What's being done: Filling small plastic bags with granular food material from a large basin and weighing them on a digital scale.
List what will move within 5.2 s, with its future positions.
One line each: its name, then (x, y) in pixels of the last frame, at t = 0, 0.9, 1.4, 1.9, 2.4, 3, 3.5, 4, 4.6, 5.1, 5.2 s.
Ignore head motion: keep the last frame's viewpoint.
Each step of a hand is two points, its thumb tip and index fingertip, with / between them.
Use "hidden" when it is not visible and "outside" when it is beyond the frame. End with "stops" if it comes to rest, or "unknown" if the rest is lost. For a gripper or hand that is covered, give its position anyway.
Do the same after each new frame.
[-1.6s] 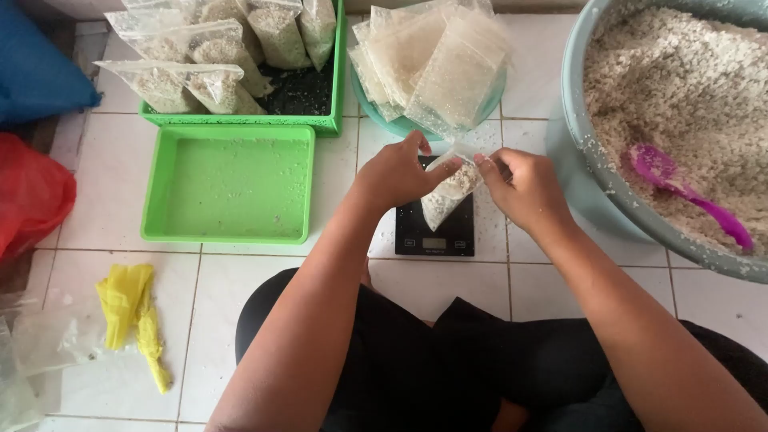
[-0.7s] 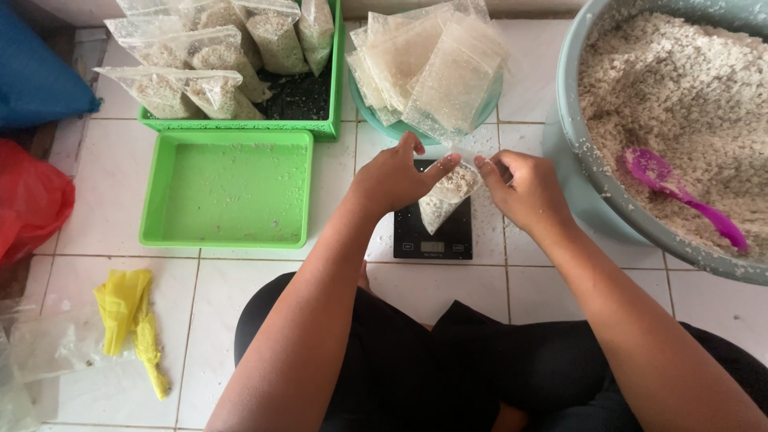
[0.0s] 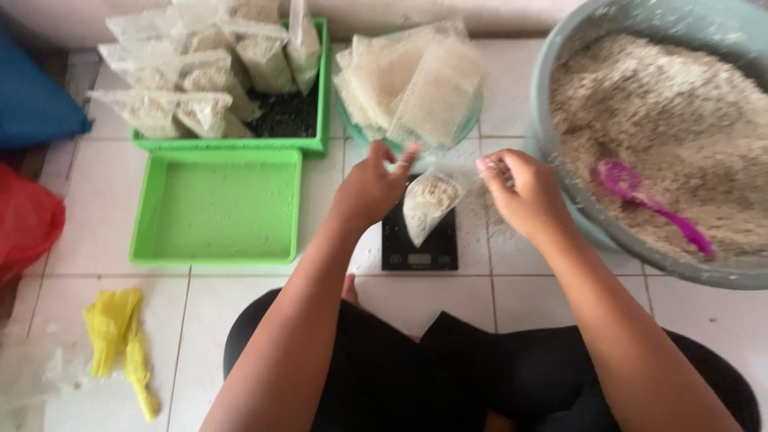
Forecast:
magenta plastic scoop: (643, 199) (648, 203) (669, 143) (660, 149) (670, 146) (666, 145) (521, 167) (466, 189) (458, 190) stops
left hand: (417, 152)/(390, 165) (383, 155)/(374, 182) (387, 156)/(380, 193) (389, 163)/(381, 190) (388, 160)/(382, 190) (401, 167)/(385, 187) (426, 189)/(404, 187) (416, 190)/(406, 192) stops
right hand: (484, 167)/(485, 167) (665, 224)/(666, 224) (681, 166)/(673, 163) (683, 166)/(679, 174) (688, 163)/(689, 179) (689, 163)/(690, 171) (562, 173)/(562, 167) (503, 186)/(518, 202) (505, 191)/(513, 209) (494, 195)/(500, 209) (495, 195)/(500, 208)

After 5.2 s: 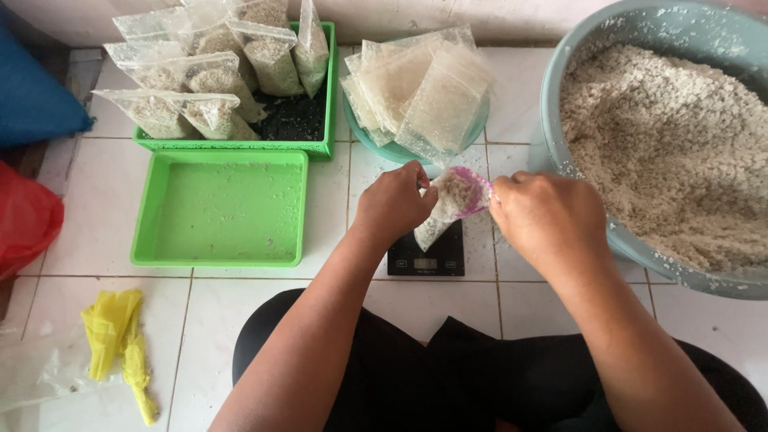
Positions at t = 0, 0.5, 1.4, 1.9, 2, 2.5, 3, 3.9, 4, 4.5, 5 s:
magenta plastic scoop: (476, 192) (489, 190) (514, 181) (506, 188) (502, 187) (480, 190) (483, 192) (485, 192) (488, 190) (496, 187) (500, 187)
right hand: (511, 199)/(517, 212) (525, 184)/(537, 200) (556, 175)/(570, 184) (545, 182)/(556, 189) (542, 178)/(553, 188) (518, 192)/(528, 209) (521, 188)/(532, 212) (525, 193)/(537, 213) (524, 179)/(534, 195) (534, 176)/(545, 193) (537, 180)/(549, 193)

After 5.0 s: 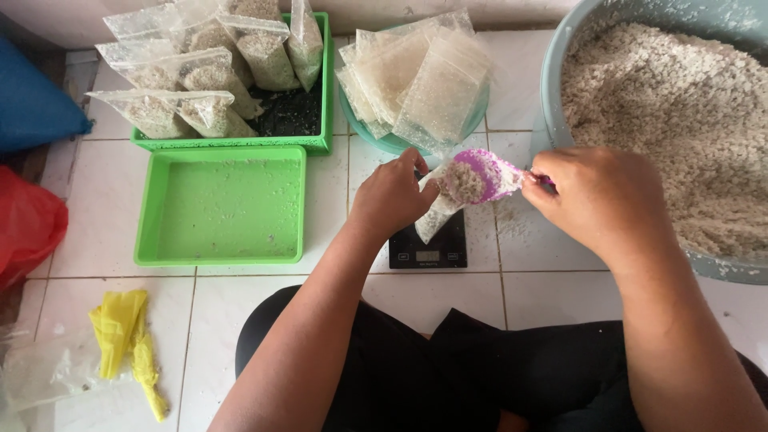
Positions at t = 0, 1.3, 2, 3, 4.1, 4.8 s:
small clear zip bag of grains: (438, 210) (486, 212) (537, 207) (518, 229) (438, 203) (449, 198)
magenta plastic scoop: (499, 176) (692, 148) (643, 177) stops
left hand: (430, 186)/(417, 175) (472, 196)/(458, 203) (530, 195)/(518, 206) (496, 207)/(482, 218) (427, 183)/(400, 181) (418, 132)/(367, 144)
right hand: (537, 167)/(550, 181) (738, 163)/(739, 167) (579, 198)/(573, 200) (559, 211)/(564, 219) (472, 180)/(477, 176) (493, 175)/(497, 159)

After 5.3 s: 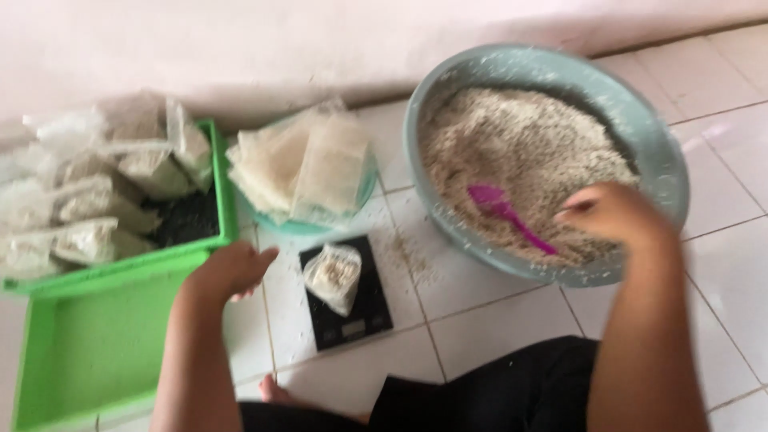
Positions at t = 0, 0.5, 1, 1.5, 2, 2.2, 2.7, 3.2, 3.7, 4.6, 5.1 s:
magenta plastic scoop: (504, 211) (504, 197) (514, 195) (533, 183) (403, 216) (375, 228) stops
left hand: (270, 253)/(250, 290) (268, 253)/(250, 272) (270, 252)/(252, 268) (268, 249)/(251, 274) (294, 218)/(279, 220) (324, 222)/(301, 201) (339, 247)/(321, 216) (311, 205)/(288, 195) (332, 227)/(308, 198) (335, 240)/(324, 207) (342, 236)/(325, 205)
right hand: (562, 222)/(569, 214) (541, 216)/(544, 206) (537, 199)/(539, 199) (562, 194)/(563, 194) (442, 224)/(438, 213) (419, 233)/(413, 224) (415, 234)/(409, 227) (417, 226)/(414, 224) stops

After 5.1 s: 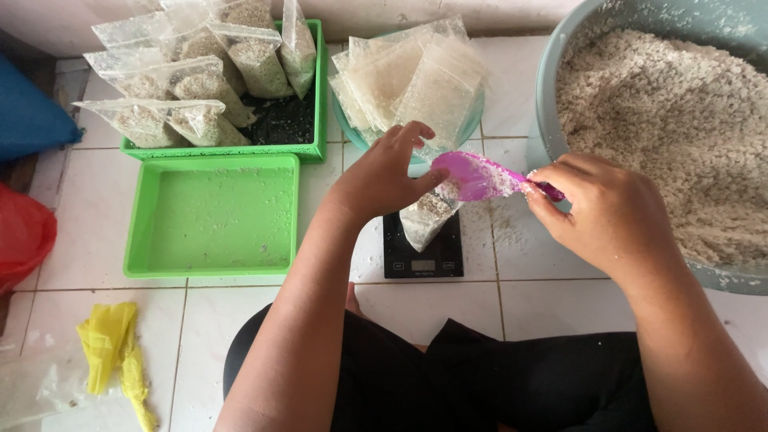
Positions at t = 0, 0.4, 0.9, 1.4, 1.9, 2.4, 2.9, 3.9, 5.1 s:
magenta plastic scoop: (487, 179) (486, 179) (487, 177) (485, 177) (485, 177) (487, 171) (487, 172) (487, 172) (568, 118)
left hand: (442, 175)/(429, 137) (441, 190)/(433, 144) (432, 176)/(424, 135) (445, 179)/(434, 138) (443, 179)/(433, 140) (433, 178)/(420, 131) (457, 177)/(428, 118) (434, 184)/(423, 120) (430, 165)/(406, 99)
right hand: (542, 185)/(543, 180) (542, 185)/(543, 179) (544, 183)/(543, 177) (542, 183)/(543, 178) (543, 184)/(542, 178) (543, 178)/(546, 176) (544, 182)/(543, 176) (542, 179)/(545, 175) (621, 148)/(615, 140)

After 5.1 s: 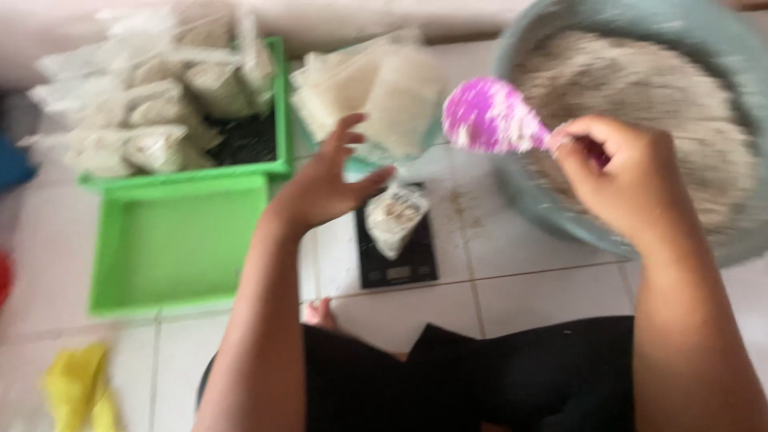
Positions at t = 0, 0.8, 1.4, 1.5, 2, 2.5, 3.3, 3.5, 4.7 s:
small clear zip bag of grains: (394, 220) (394, 220) (400, 222) (403, 221) (415, 218) (417, 224) (418, 224) (418, 221) (427, 223)
magenta plastic scoop: (510, 124) (592, 152) (625, 175) stops
left hand: (390, 176)/(363, 113) (344, 183)/(366, 153) (374, 208)/(405, 180) (376, 219)/(405, 181) (399, 206)/(404, 191) (403, 209)/(404, 199) (409, 207)/(403, 196) (409, 205)/(402, 196) (418, 202)/(418, 197)
right hand: (564, 148)/(558, 140) (602, 150)/(612, 139) (413, 230)/(413, 224) (425, 220)/(426, 219) (466, 204)/(458, 202) (437, 212)/(436, 191) (443, 211)/(442, 205) (454, 208)/(453, 203) (440, 203)/(437, 203)

